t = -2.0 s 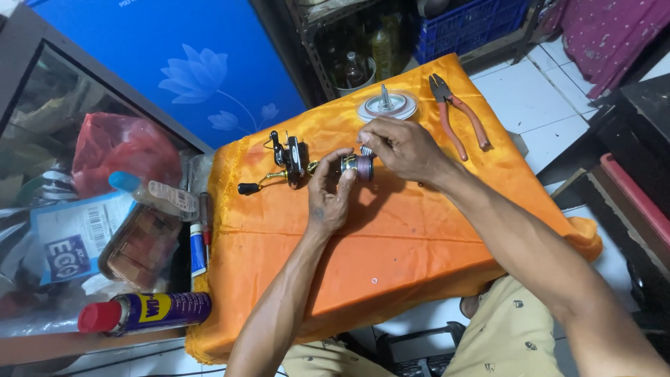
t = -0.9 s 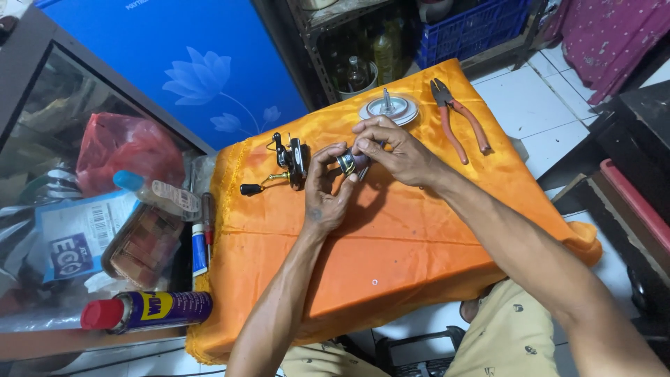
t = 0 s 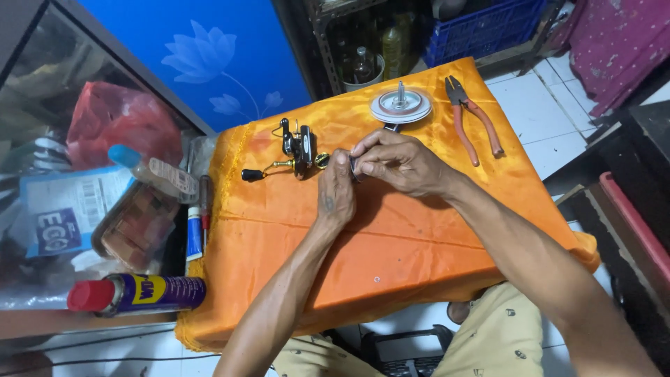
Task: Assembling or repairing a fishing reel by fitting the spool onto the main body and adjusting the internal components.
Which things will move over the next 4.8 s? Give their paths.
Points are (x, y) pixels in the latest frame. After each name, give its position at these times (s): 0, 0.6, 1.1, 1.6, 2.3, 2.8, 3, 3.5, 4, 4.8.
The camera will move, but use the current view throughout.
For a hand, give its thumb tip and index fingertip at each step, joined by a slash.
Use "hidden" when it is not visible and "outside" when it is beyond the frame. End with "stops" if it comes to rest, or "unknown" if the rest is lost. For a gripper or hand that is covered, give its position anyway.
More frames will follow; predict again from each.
small reel spool with multicolored line: (354, 165) (357, 167) (356, 164) (356, 161) (361, 168) (370, 172) (368, 173) (363, 169) (356, 164) (364, 171)
left hand: (336, 156)/(356, 166) (333, 163)/(354, 157) (343, 159)/(348, 156) (343, 156)/(343, 150) (340, 161)/(346, 154) (355, 163)/(357, 158) (351, 166)/(356, 158) (348, 158)/(350, 158) (335, 158)/(343, 152) (344, 165)/(353, 156)
right hand: (360, 165)/(354, 172) (370, 157)/(368, 165) (360, 167)/(358, 175) (364, 196)/(370, 201) (363, 188)/(371, 193) (360, 145)/(360, 156) (366, 163)/(366, 174) (360, 166)/(360, 176) (371, 186)/(372, 188) (363, 177)/(366, 177)

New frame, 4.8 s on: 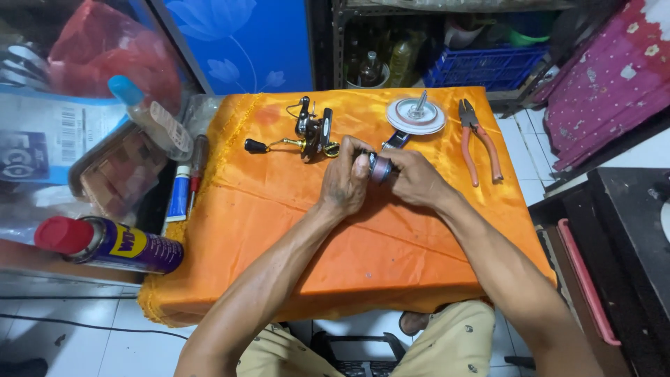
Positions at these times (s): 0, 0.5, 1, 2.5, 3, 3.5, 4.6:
left hand: (362, 157)/(369, 151) (368, 151)/(364, 149) (368, 160)/(373, 153) (366, 151)/(364, 147) (363, 158)/(368, 148) (374, 155)/(373, 151) (376, 161)/(375, 153)
right hand: (371, 174)/(374, 175) (378, 169)/(374, 174) (377, 157)/(377, 164) (374, 185)/(376, 199) (385, 178)/(385, 179) (384, 154)/(380, 169) (389, 150)/(388, 160)

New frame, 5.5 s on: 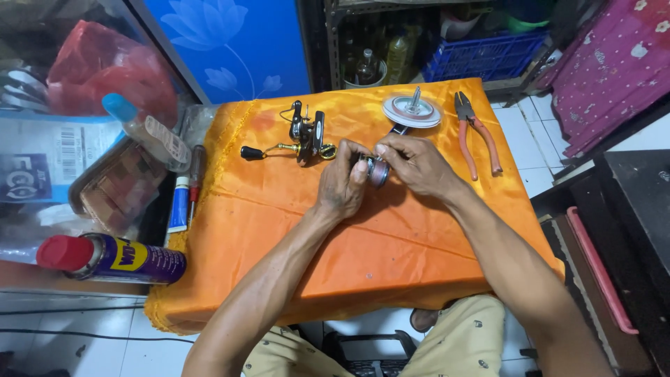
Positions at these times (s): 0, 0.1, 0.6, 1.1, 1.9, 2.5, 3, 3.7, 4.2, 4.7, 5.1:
small reel spool with multicolored line: (377, 171) (373, 168) (372, 163) (365, 161) (364, 158) (370, 166) (368, 160) (369, 160) (360, 157) (373, 177) (370, 168)
left hand: (363, 162)/(366, 154) (357, 162)/(362, 153) (361, 153)/(361, 149) (348, 153)/(354, 146) (346, 154)/(351, 144) (353, 159)/(359, 149) (357, 150)/(356, 145) (358, 154)/(357, 145) (345, 156)/(347, 142) (362, 175)/(367, 155) (359, 161)/(362, 150)
right hand: (378, 149)/(375, 158) (374, 163)/(367, 169) (374, 162)/(368, 174) (372, 188)/(375, 191) (370, 183)/(371, 183) (376, 150)/(371, 160) (375, 168)/(365, 166) (376, 173)/(368, 174) (367, 189)/(364, 187) (366, 174)/(367, 177) (372, 161)/(367, 171)

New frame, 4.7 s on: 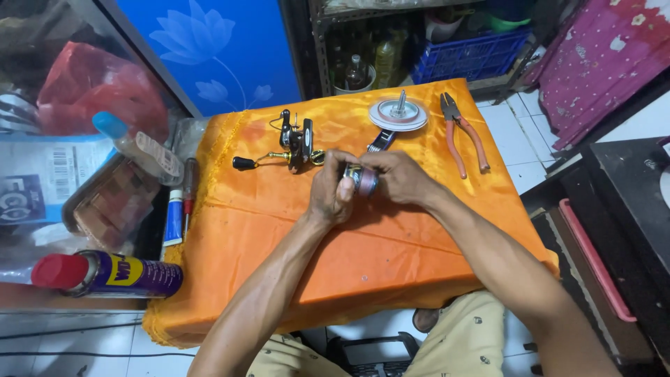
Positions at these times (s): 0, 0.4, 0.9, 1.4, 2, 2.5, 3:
small reel spool with multicolored line: (363, 180) (360, 171) (349, 164) (351, 167) (357, 170) (365, 177) (358, 171)
left hand: (352, 178)/(357, 159) (348, 165)/(351, 154) (331, 158)/(338, 147) (333, 167)/(340, 151) (341, 169)/(346, 153) (354, 172)/(355, 157) (350, 164)/(348, 156)
right hand: (357, 178)/(358, 180) (361, 164)/(357, 174) (350, 199)/(356, 209) (361, 194)/(357, 191) (361, 176)/(362, 180) (366, 145)/(359, 152) (363, 166)/(361, 180)

